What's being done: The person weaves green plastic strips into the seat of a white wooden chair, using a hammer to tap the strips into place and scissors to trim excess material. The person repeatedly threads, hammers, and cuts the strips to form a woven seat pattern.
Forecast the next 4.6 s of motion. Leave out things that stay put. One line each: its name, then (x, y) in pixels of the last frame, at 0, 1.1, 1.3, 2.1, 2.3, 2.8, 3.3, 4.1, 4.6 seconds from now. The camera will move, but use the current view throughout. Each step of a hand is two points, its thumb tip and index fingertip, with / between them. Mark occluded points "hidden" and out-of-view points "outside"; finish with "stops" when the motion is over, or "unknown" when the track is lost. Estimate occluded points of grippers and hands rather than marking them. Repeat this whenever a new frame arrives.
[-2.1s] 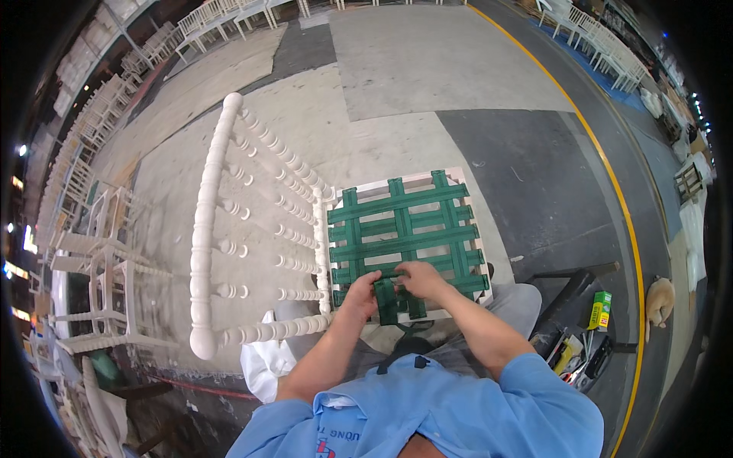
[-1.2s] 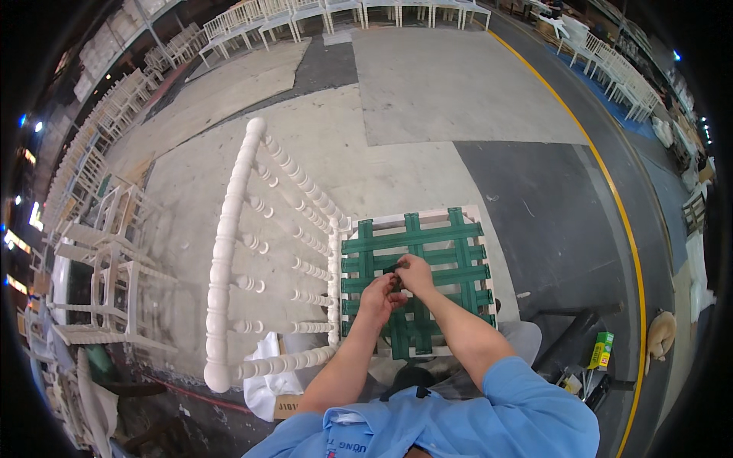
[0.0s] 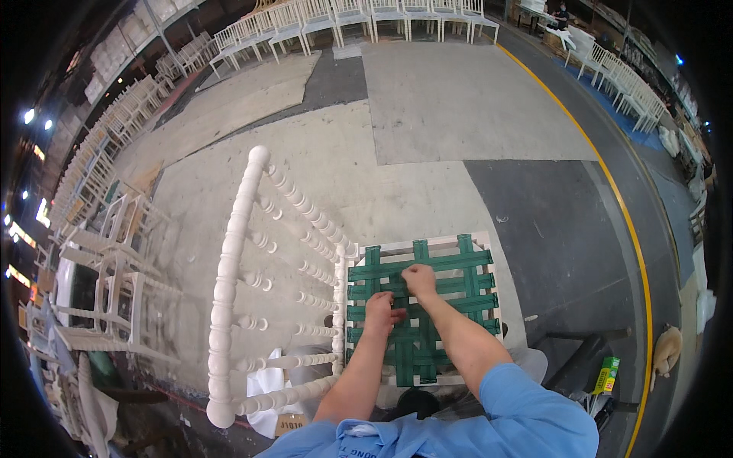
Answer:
green webbing strap: (401, 311) (399, 306) (399, 306) (402, 318) (402, 322) (375, 315) (399, 318) (410, 326) (413, 336)
yellow pneumatic staple gun: (569, 416) (569, 416) (569, 416) (569, 416) (569, 416) (569, 416) (579, 405) (415, 245) (412, 246)
left hand: (389, 295)/(393, 293) (393, 263)/(396, 265) (394, 264)/(394, 262) (402, 265)/(396, 247) (402, 265)/(396, 246) (397, 255)/(394, 237) (404, 257)/(399, 240) (407, 257)/(402, 237) (404, 272)/(397, 257)
right hand: (402, 270)/(403, 272) (403, 268)/(403, 261) (403, 268)/(404, 262) (400, 243)/(401, 242) (421, 232)/(422, 231) (596, 401)/(593, 408) (574, 407)/(588, 391) (406, 228)/(411, 236) (404, 230)/(408, 237)

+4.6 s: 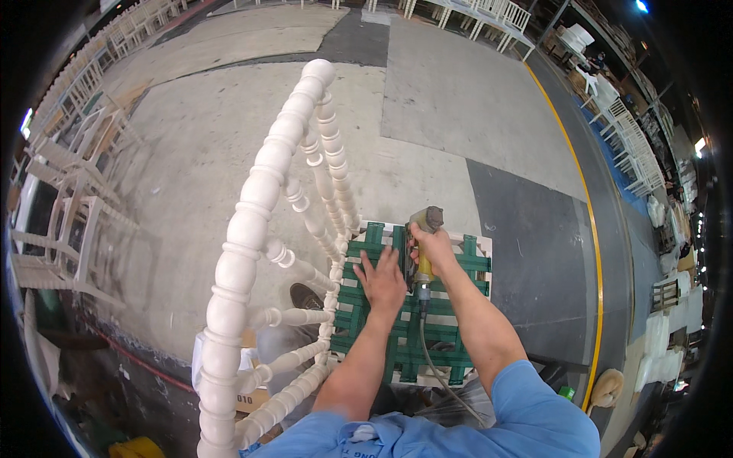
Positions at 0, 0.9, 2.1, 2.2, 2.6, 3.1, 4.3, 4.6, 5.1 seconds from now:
green webbing strap: (393, 338) (388, 352) (371, 346) (367, 339) (369, 341) (380, 345) (371, 342) (367, 348) (360, 354)
yellow pneumatic staple gun: (423, 246) (411, 245) (554, 440) (544, 440) (524, 425) (507, 444) stops
left hand: (397, 267)/(393, 248) (395, 294)/(394, 279) (375, 349)/(377, 358) (370, 343)/(368, 352) (379, 336)/(362, 339) (386, 333)/(375, 332) (365, 351)/(378, 360) (369, 339)/(382, 343) (355, 323)/(369, 324)
right hand: (412, 224)/(413, 232) (400, 225)/(404, 233) (557, 418)/(552, 419) (547, 422)/(540, 422) (528, 414)/(518, 421) (544, 398)/(549, 393) (369, 356)/(366, 354) (361, 346)/(360, 344) (361, 337)/(363, 334)

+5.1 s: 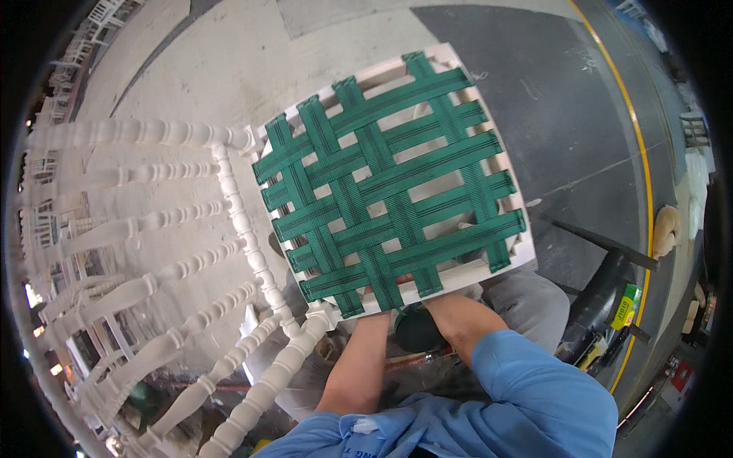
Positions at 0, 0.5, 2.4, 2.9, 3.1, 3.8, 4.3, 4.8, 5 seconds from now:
green webbing strap: (386, 289) hidden hidden (411, 285) (404, 312) (387, 281) (390, 280) (376, 308) (376, 324)
yellow pneumatic staple gun: (596, 352) (596, 352) (416, 341) (488, 352) (485, 357) (425, 338) (431, 366) (607, 374) (593, 359)
right hand: (381, 264)/(383, 257) (594, 337)/(595, 340) (392, 326)/(403, 321) (474, 322)/(475, 315) (465, 327)/(466, 318) (400, 314)/(411, 303) (411, 332)/(418, 320) (615, 344)/(606, 338) (604, 335)/(593, 333)

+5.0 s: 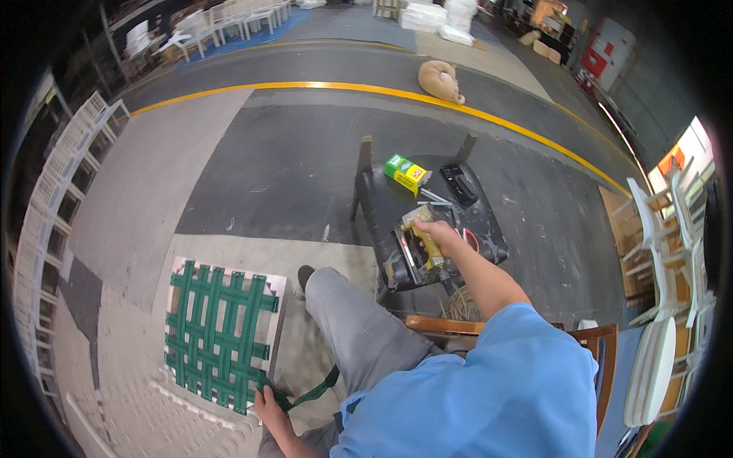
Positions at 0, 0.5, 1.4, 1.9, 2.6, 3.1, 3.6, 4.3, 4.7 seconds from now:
green webbing strap: (278, 396) (281, 403) (262, 397) (291, 397) (292, 401) (314, 392) (299, 363) (296, 350) (289, 348)
red-handled scissors: (467, 235) (461, 237) (272, 355) (285, 313) (468, 234) (460, 231) stops
left hand: (264, 385)/(267, 383) (260, 390)/(263, 387) (236, 386)/(247, 384) (264, 393)/(272, 385) (263, 404)/(265, 389) (294, 386)/(303, 377) (283, 358)/(290, 347) (271, 341)/(274, 337) (307, 354)/(298, 350)
right hand: (413, 220)/(415, 229) (460, 250)/(470, 230) (291, 354)/(271, 347) (287, 318)/(274, 297) (464, 239)/(473, 232) (399, 224)/(398, 207) (278, 343)/(276, 337) (263, 324)/(272, 317) (252, 335)/(259, 335)

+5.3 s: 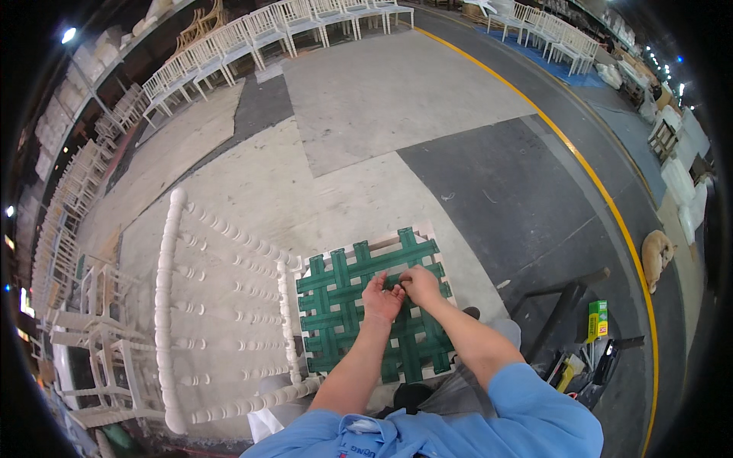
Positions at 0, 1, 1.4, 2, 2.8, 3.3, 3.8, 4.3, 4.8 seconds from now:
green webbing strap: (404, 326) (401, 307) (400, 305) (397, 302) (397, 303) (402, 320) (383, 333) (394, 334) (380, 338)
yellow pneumatic staple gun: (567, 372) (567, 372) (567, 372) (567, 372) (567, 372) (567, 372) (567, 372) (560, 380) (551, 302)
left hand: (376, 275)/(385, 269) (386, 270)/(389, 252) (382, 260)/(386, 257) (383, 253)/(384, 256) (385, 257)/(381, 250) (390, 264)/(384, 246) (384, 260)/(377, 244) (382, 255)/(374, 237) (387, 255)/(379, 237)
right hand: (404, 280)/(403, 273) (395, 258)/(395, 262) (398, 270)/(390, 257) (391, 251)/(389, 249) (394, 255)/(393, 252) (387, 235)/(388, 236) (527, 272)/(523, 272) (554, 382)/(559, 385) (544, 291)/(550, 283)

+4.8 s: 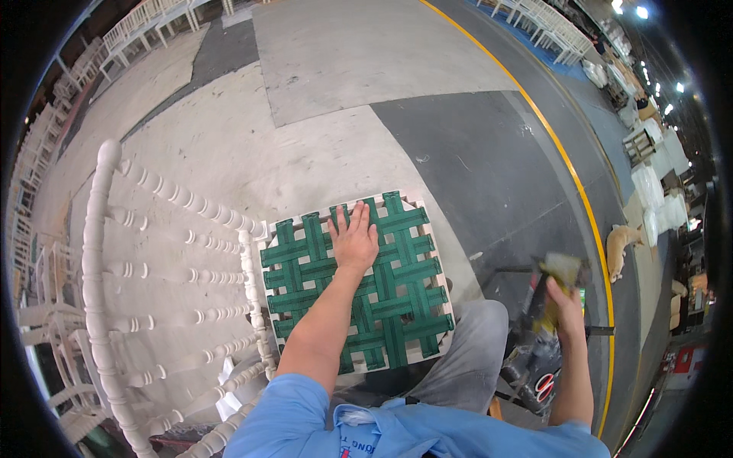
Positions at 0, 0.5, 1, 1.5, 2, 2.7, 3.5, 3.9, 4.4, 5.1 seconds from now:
white wooden spindle chair: (286, 292) (286, 292) (286, 292) (286, 292) (286, 292) (286, 292) (286, 292) (277, 287) (277, 293) (295, 252)
green webbing strap: (364, 321) (391, 317) (392, 312) (390, 306) (391, 305) (372, 319) (378, 347) (382, 336) (383, 344) (385, 353)
yellow pneumatic staple gun: (550, 292) (394, 217) (386, 218) (381, 216) (385, 217) (505, 270) (541, 362) (538, 359) (530, 386) hidden
left hand: (373, 225)/(364, 203) (375, 228)/(368, 206) (371, 227)/(367, 215) (368, 226)/(367, 220) (367, 227)/(366, 221) (359, 224)/(356, 217) (377, 344)/(380, 344) (368, 336)/(372, 338) (383, 341)/(384, 341) (392, 364)/(381, 359)
right hand: (549, 283)/(551, 273) (377, 198)/(380, 204) (370, 202)/(376, 209) (365, 208)/(371, 212) (372, 206)/(376, 210) (495, 248)/(494, 245) (548, 344)/(544, 349) (539, 353)/(549, 343) (526, 321)/(535, 303) (422, 271)/(414, 267)

